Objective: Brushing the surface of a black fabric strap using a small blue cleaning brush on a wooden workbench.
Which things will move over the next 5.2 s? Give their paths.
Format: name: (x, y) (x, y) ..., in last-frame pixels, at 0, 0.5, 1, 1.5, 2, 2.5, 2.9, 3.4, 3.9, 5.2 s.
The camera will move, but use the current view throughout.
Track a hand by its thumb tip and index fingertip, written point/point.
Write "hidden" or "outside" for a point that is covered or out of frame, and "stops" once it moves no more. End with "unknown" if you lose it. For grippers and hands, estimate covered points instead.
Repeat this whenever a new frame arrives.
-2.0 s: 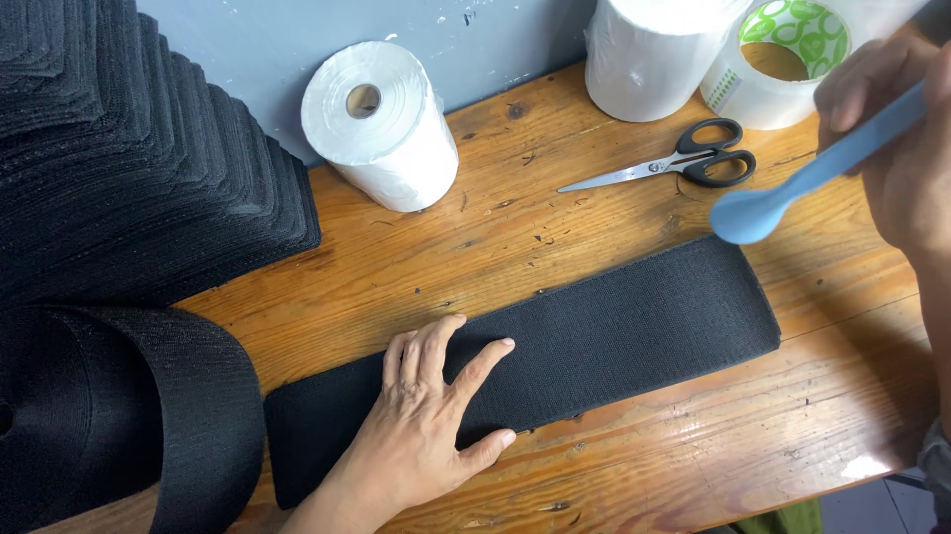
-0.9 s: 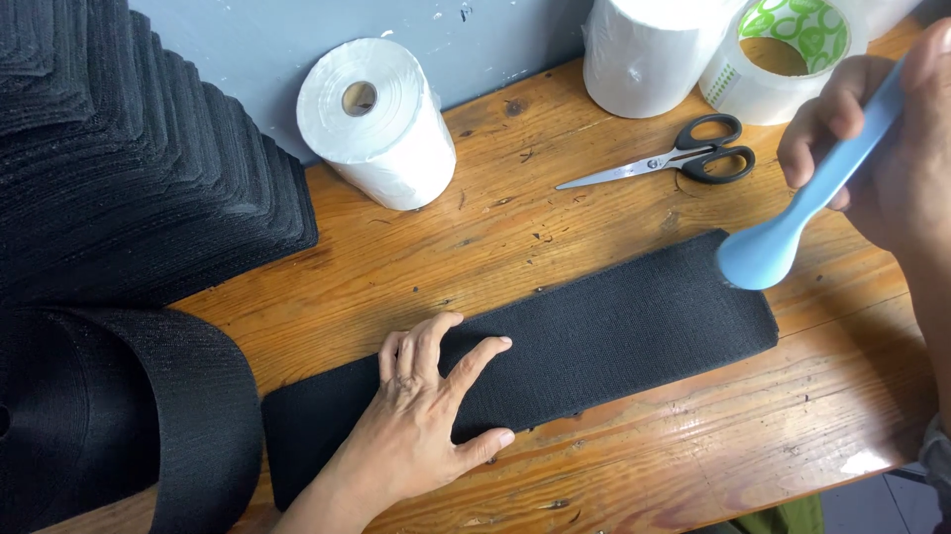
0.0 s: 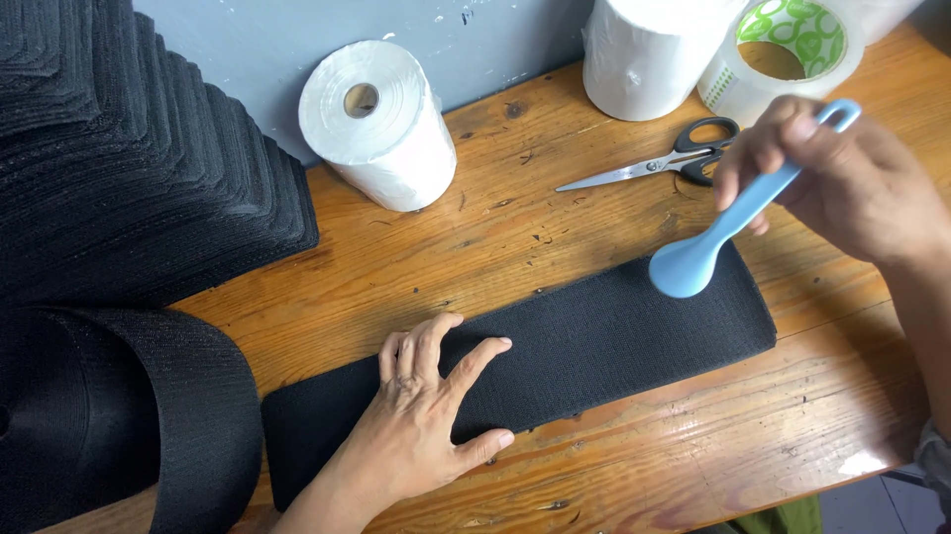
small blue brush: (746, 208) (695, 240) (693, 237) (694, 238) (694, 237) (694, 237) (691, 238) (668, 256) (736, 231) (773, 227)
black fabric strap: (525, 360) (525, 360) (525, 360) (525, 360) (525, 360) (525, 360) (525, 360) (510, 392) (505, 396) (504, 400)
left hand: (511, 434)/(503, 341) (463, 405)/(455, 320) (321, 366)/(298, 362) (224, 364)/(93, 290) (147, 384)/(144, 291) (190, 370)/(135, 300) (482, 429)/(464, 310) (488, 454)/(470, 345) (519, 461)/(512, 351) (619, 429)/(610, 335)
right hand: (789, 126)/(772, 173) (706, 175)/(705, 219) (704, 170)/(699, 215) (704, 169)/(701, 216) (702, 170)/(700, 216) (704, 170)/(703, 213) (699, 169)/(697, 215) (674, 193)/(675, 231) (745, 138)/(743, 196) (682, 265)/(700, 258)

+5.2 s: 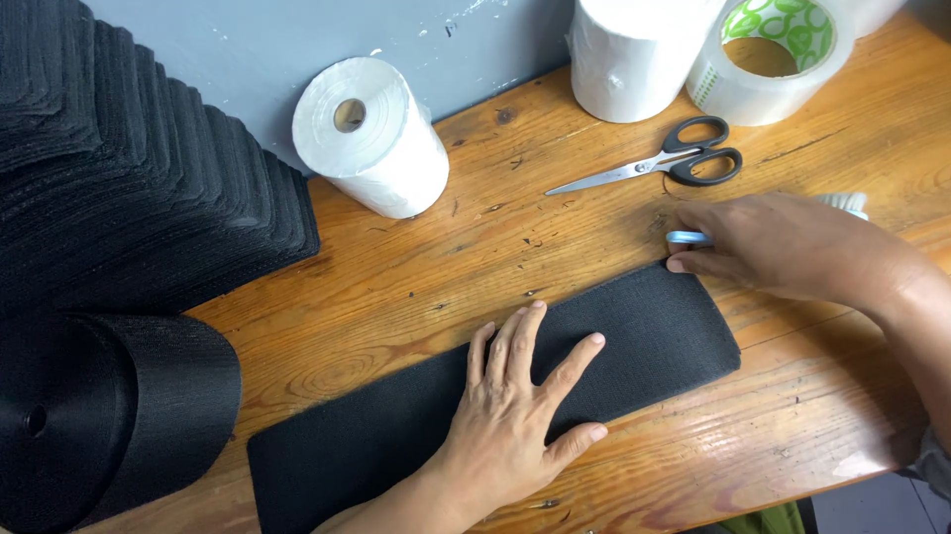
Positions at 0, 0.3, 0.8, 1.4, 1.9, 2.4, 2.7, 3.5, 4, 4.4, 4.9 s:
small blue brush: (765, 225) (767, 226) (796, 227) (786, 230) (783, 230) (763, 181) (677, 243) (732, 173) (713, 182) (723, 184) (650, 235)
right hand: (675, 265)/(694, 258) (678, 275)/(696, 258) (708, 263)/(733, 259) (682, 273)/(725, 263) (682, 272)/(730, 261) (802, 112)/(746, 166) (677, 191)/(666, 239) (752, 96)/(727, 161) (735, 110)/(709, 167) (727, 117)/(713, 174) (652, 187)/(644, 235)

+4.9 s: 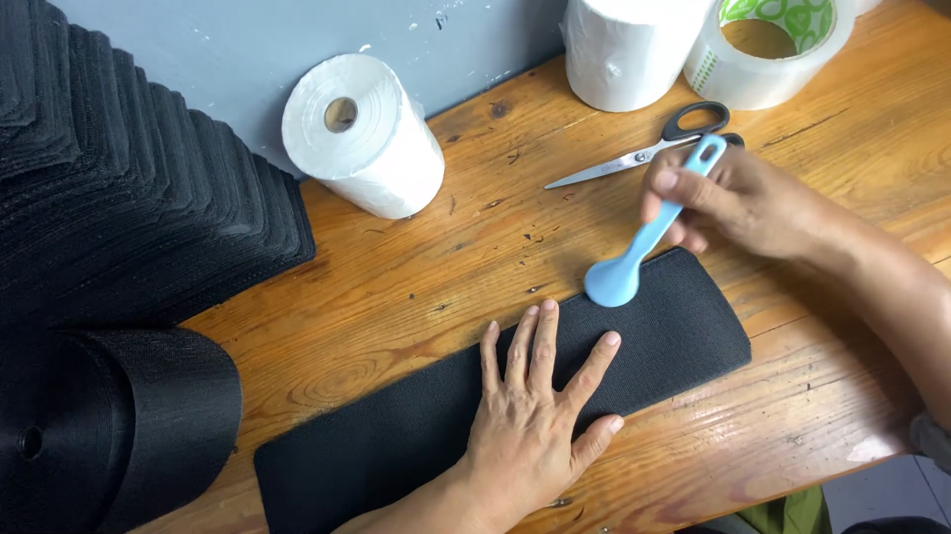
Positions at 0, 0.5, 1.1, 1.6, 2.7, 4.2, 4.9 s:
small blue brush: (654, 227) (684, 211) (724, 188) (719, 190) (702, 191) (420, 228) (599, 230)
black fabric strap: (502, 400) (502, 400) (502, 400) (498, 404) (493, 422) (476, 480) (496, 509)
left hand: (619, 420)/(615, 334) (618, 420)/(614, 335) (603, 416)/(613, 334) (589, 398)/(567, 314) (547, 381)/(539, 344) (514, 474)/(517, 442) (524, 516)/(529, 479)
right hand: (654, 179)/(647, 228) (681, 151)/(675, 204) (718, 115)/(720, 180) (713, 115)/(713, 178) (755, 107)/(707, 172) (436, 222)/(417, 227) (603, 164)/(596, 218)

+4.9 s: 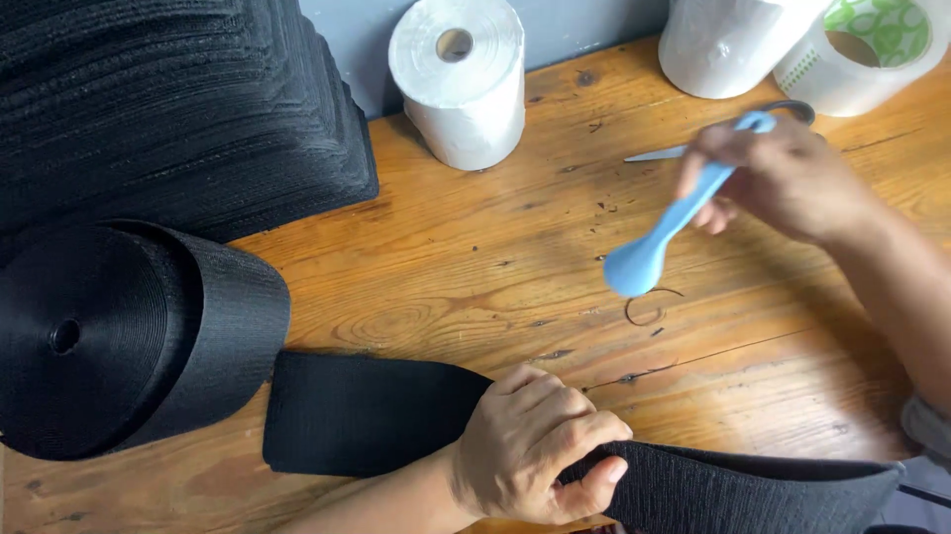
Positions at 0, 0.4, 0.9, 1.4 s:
small blue brush: (684, 208) (746, 186) (740, 233) (775, 175)
black fabric strap: (572, 457) (562, 452) (558, 435) (559, 433)
left hand: (618, 460)/(620, 427) (614, 455)/(610, 418) (609, 434)/(605, 405) (607, 432)/(604, 404)
right hand: (703, 142)/(681, 196) (813, 120)/(759, 171) (757, 147)/(742, 212) (824, 93)/(788, 149)

